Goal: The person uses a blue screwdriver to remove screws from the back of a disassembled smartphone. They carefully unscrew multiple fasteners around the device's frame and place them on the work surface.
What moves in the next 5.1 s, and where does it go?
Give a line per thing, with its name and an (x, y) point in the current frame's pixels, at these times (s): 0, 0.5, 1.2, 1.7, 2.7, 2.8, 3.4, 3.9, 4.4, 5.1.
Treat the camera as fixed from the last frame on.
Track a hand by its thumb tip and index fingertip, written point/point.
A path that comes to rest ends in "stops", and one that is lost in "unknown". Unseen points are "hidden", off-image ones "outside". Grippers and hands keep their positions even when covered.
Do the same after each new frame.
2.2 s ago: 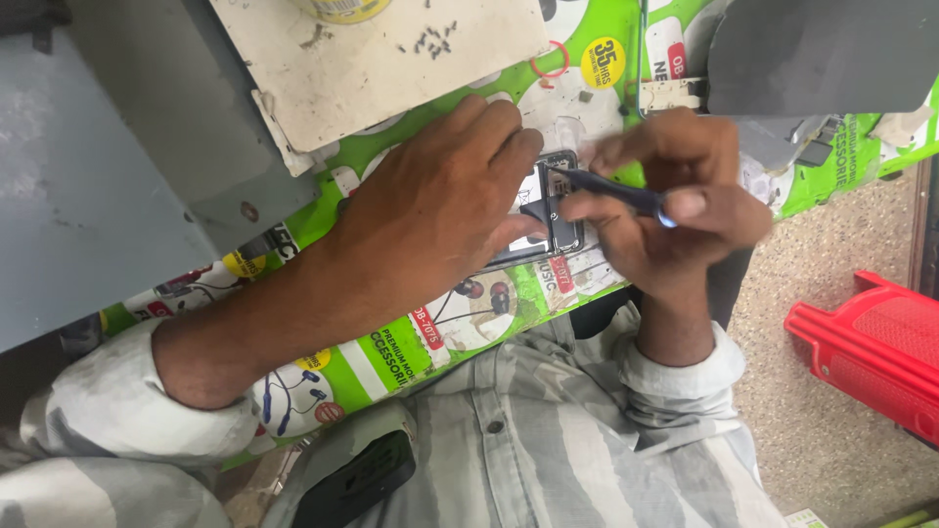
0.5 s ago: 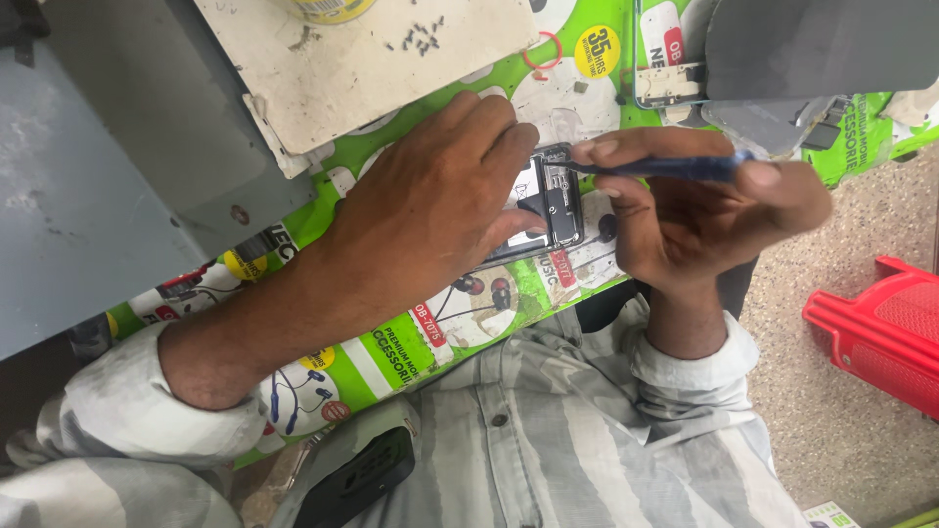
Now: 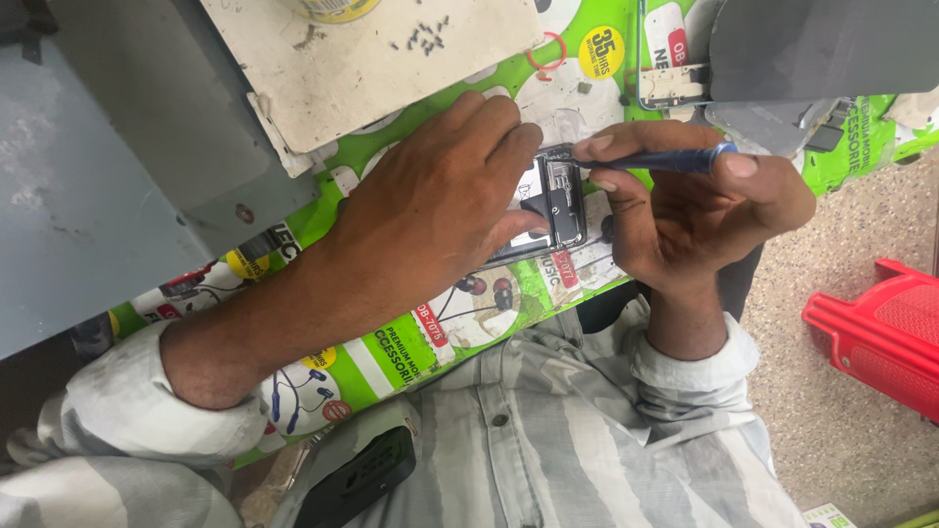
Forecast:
blue screwdriver: (653, 160) (614, 189) (664, 195) (752, 150) (657, 203) (643, 194) (657, 149) (679, 169) (661, 180) (656, 171)
left hand: (533, 237)/(523, 159) (535, 234)/(522, 157) (534, 238)/(523, 160) (557, 178)/(549, 163) (474, 58)/(471, 44) (464, 56)/(457, 45) (405, 81)/(462, 24) (560, 216)/(569, 148) (546, 254)/(568, 153) (545, 256)/(570, 150)
right hand: (601, 162)/(707, 157) (573, 188)/(673, 207) (622, 177)/(745, 201) (675, 133)/(877, 163) (584, 182)/(700, 210) (591, 183)/(690, 210) (623, 168)/(705, 148) (645, 170)/(735, 163) (606, 196)/(733, 191) (621, 176)/(708, 176)

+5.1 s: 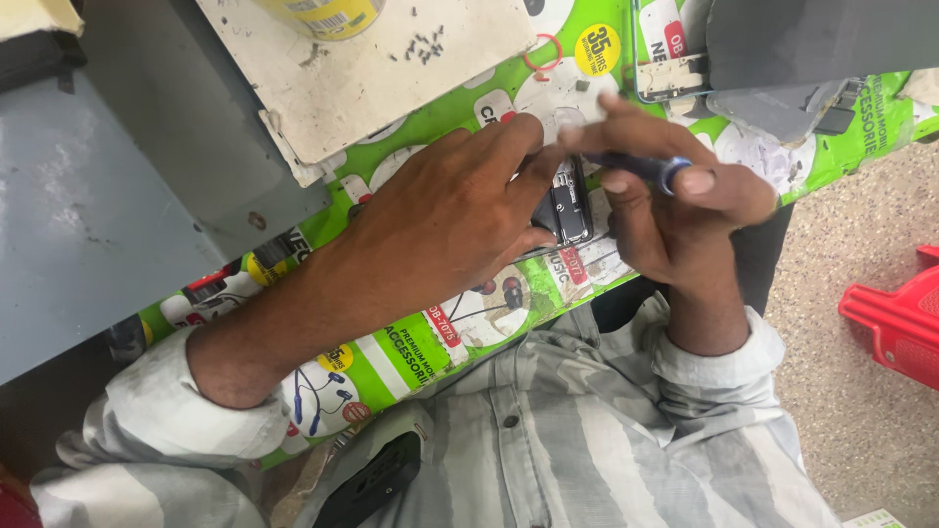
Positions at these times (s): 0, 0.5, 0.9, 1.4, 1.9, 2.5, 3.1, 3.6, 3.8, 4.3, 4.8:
blue screwdriver: (631, 164) (682, 159) (701, 148) (708, 150) (726, 171) (674, 232) (645, 237) (600, 296) (597, 272) (598, 286) (598, 309)
left hand: (538, 254)/(553, 151) (536, 252)/(545, 155) (538, 253)/(545, 156) (537, 253)/(545, 156) (520, 159)/(526, 141) (413, 53)/(419, 19) (525, 265)/(565, 165) (523, 260)/(553, 155) (524, 260)/(560, 167) (569, 271)/(564, 251) (563, 276)/(587, 262)
right hand: (602, 173)/(675, 165) (636, 148)/(757, 165) (646, 135)/(787, 144) (659, 138)/(807, 148) (673, 173)/(872, 163) (641, 224)/(750, 215) (612, 240)/(721, 216) (590, 323)/(618, 316) (564, 298)/(631, 292) (565, 292)/(617, 309) (565, 311)/(613, 359)

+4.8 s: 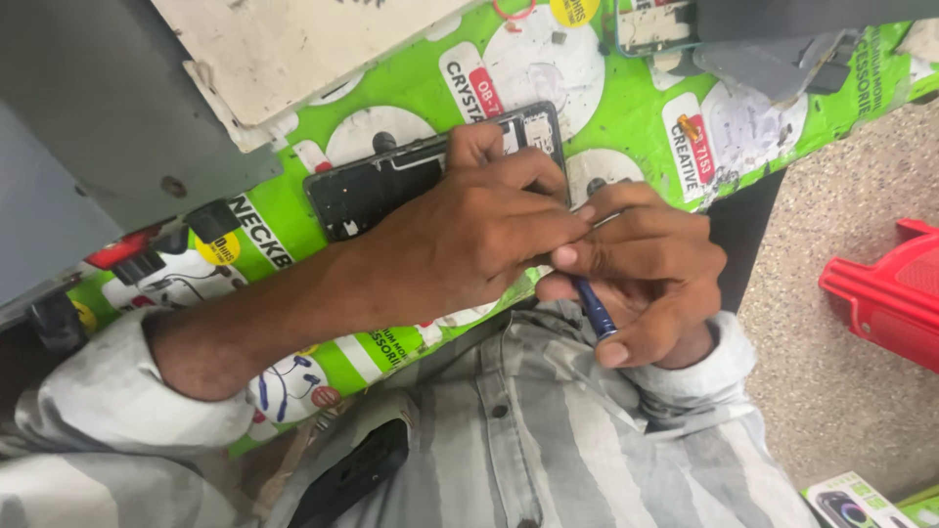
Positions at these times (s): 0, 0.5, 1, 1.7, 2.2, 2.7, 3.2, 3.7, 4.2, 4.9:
blue screwdriver: (588, 298) (583, 281) (588, 284) (580, 272) (603, 261) (644, 227) (641, 233) (619, 244) (591, 246) (597, 217)
opened smartphone: (439, 180) (439, 180) (439, 180) (439, 180) (439, 180) (439, 180) (439, 180) (439, 180) (431, 185) (428, 161)
left hand: (550, 260)/(576, 245) (567, 268)/(582, 216) (525, 245)/(548, 257) (552, 265)/(580, 241) (556, 239)/(569, 221) (515, 220)/(531, 198) (522, 223)/(534, 195) (517, 218)/(530, 195) (520, 229)/(526, 102) (523, 195)/(504, 85)
right hand: (553, 299)/(605, 354) (559, 311)/(600, 316) (539, 289)/(613, 335) (556, 313)/(609, 309) (553, 269)/(637, 235) (622, 247)/(708, 233) (611, 253)/(708, 235) (579, 281)/(686, 265) (577, 247)/(576, 251) (551, 216)/(615, 224)

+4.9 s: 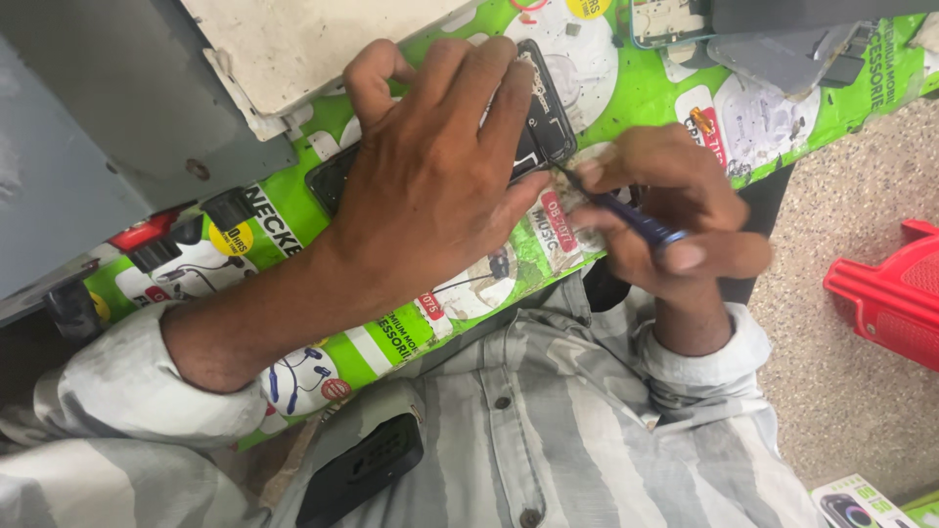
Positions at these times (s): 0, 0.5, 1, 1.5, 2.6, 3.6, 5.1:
blue screwdriver: (619, 210) (599, 173) (661, 183) (659, 158) (715, 129) (654, 196) (690, 161)
opened smartphone: (443, 147) (441, 145) (446, 143) (445, 141) (465, 155) (465, 155) (476, 157)
left hand: (539, 185)/(528, 68) (542, 193)/(536, 131) (534, 187)/(531, 138) (531, 186)/(529, 139) (463, 93)/(493, 35) (382, 36)/outside (556, 194)/(573, 22)
right hand: (570, 207)/(639, 217) (593, 187)/(652, 186) (618, 185)/(747, 179) (624, 155)/(746, 150) (678, 128)/(822, 118) (624, 167)/(750, 182) (662, 169)/(752, 153)

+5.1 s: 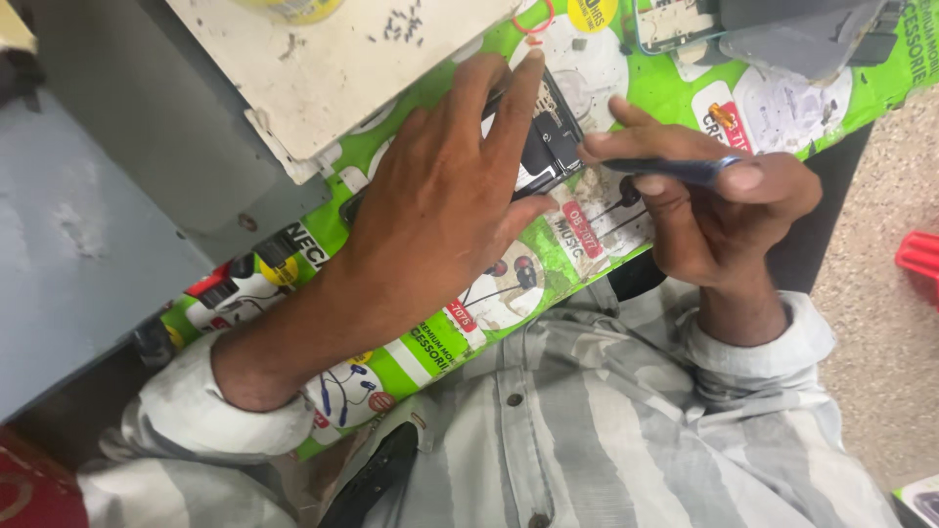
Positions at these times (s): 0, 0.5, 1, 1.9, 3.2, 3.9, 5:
blue screwdriver: (660, 167) (666, 183) (665, 187) (732, 166) (658, 113) (650, 109) (550, 83)
opened smartphone: (464, 179) (467, 188) (461, 189) (469, 185) (446, 203) (456, 223) (467, 226)
left hand: (548, 207)/(538, 52) (538, 215)/(548, 70) (533, 220)/(551, 82) (516, 163)/(521, 149) (469, 166)/(423, 188) (435, 150)/(442, 131) (380, 66)/(379, 31)
right hand: (641, 177)/(709, 157) (648, 174)/(734, 162) (617, 186)/(732, 175) (674, 169)/(862, 158) (574, 158)/(596, 168) (568, 157)/(582, 139) (555, 244)/(519, 120)

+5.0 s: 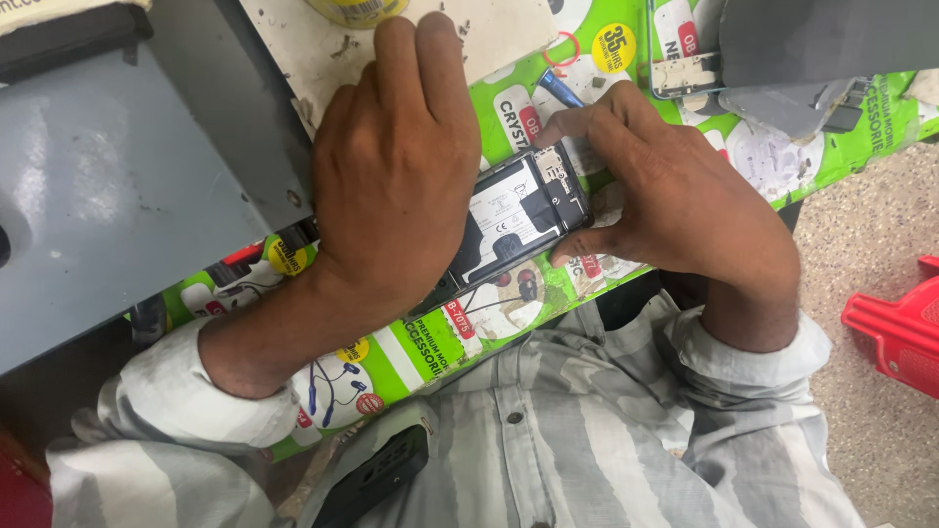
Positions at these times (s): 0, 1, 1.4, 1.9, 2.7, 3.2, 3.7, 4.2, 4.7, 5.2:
blue screwdriver: (575, 103) (574, 89) (582, 84) (605, 109) (646, 120) (643, 115) (651, 153) (630, 174) (573, 159) (613, 171)
opened smartphone: (484, 232) (473, 219) (473, 210) (476, 215) (478, 215) (482, 213) (487, 210) (496, 200) stops
black phone speaker cover: (562, 186) (562, 186) (562, 186) (562, 186) (562, 186) (562, 186) (562, 186) (562, 186) (574, 249) (619, 263)
left hand: (421, 71)/(428, 38) (546, 219)/(561, 148) (532, 205)/(557, 137) (538, 248)/(549, 182) (530, 255)/(560, 186) (533, 247)/(562, 181) (535, 280)/(596, 146) (525, 282)/(579, 150) (511, 276)/(514, 143) (508, 280)/(520, 157)
right hand: (566, 256)/(544, 134) (565, 253)/(581, 133) (566, 256)/(583, 130) (565, 267)/(581, 148) (580, 243)/(595, 158) (617, 195)/(603, 167) (617, 253)/(597, 194) (626, 252)/(590, 217) (623, 233)/(594, 217) (635, 248)/(622, 236)

